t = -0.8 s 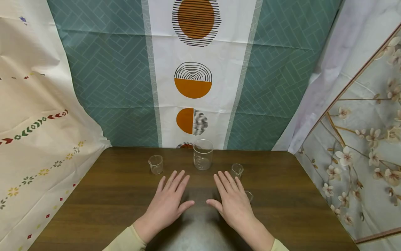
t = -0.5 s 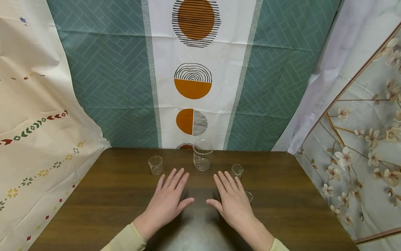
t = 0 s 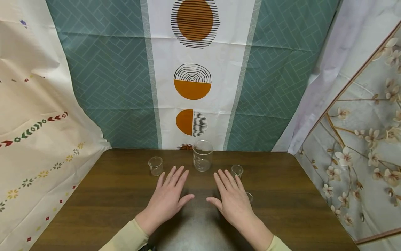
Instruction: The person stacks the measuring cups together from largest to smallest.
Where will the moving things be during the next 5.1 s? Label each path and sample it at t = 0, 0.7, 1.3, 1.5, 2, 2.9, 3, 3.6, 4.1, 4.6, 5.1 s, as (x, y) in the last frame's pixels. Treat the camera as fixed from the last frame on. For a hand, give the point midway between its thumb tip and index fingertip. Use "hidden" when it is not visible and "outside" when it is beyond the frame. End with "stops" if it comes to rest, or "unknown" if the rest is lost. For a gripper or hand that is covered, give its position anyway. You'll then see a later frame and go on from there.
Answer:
left hand: (188, 184) (189, 177) (190, 172) stops

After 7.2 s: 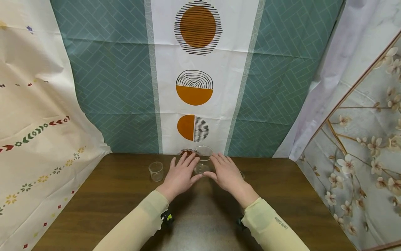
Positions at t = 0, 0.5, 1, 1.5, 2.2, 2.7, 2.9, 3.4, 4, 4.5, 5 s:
large glass beaker: (204, 161) (204, 163) (204, 166) (203, 169) (203, 174) (203, 177) (203, 179) (203, 182) (204, 186) (203, 190) (203, 192)

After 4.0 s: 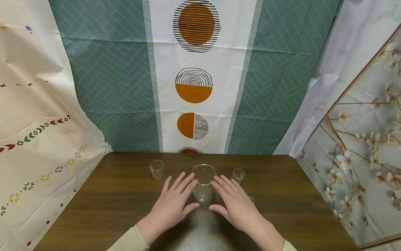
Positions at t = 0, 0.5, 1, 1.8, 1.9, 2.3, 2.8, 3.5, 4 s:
large glass beaker: (204, 183) (203, 188) (203, 189) stops
right hand: (208, 195) (208, 200) (209, 200) (208, 182) (207, 182) (205, 182) stops

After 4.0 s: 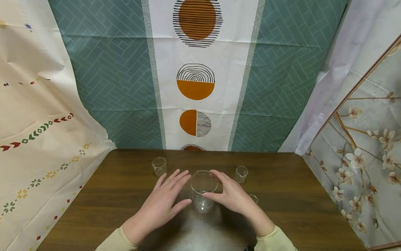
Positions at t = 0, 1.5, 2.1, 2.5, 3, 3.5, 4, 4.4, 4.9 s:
left hand: (189, 189) (178, 180) (174, 177) (172, 175) (169, 173) (167, 169) unknown

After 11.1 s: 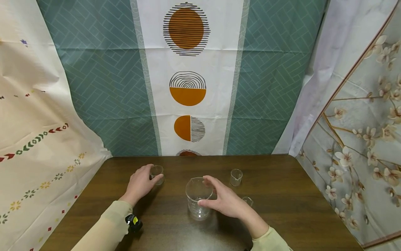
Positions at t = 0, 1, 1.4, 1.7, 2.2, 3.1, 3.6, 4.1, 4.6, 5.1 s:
medium glass beaker: (157, 175) (157, 175) (158, 173) (159, 171) (164, 170) (168, 172) (169, 172) (172, 173) (176, 173) (179, 174)
left hand: (155, 171) (155, 172) (156, 169) (158, 168) (162, 168) (167, 170) (169, 170) (171, 172) (175, 173) (178, 173)

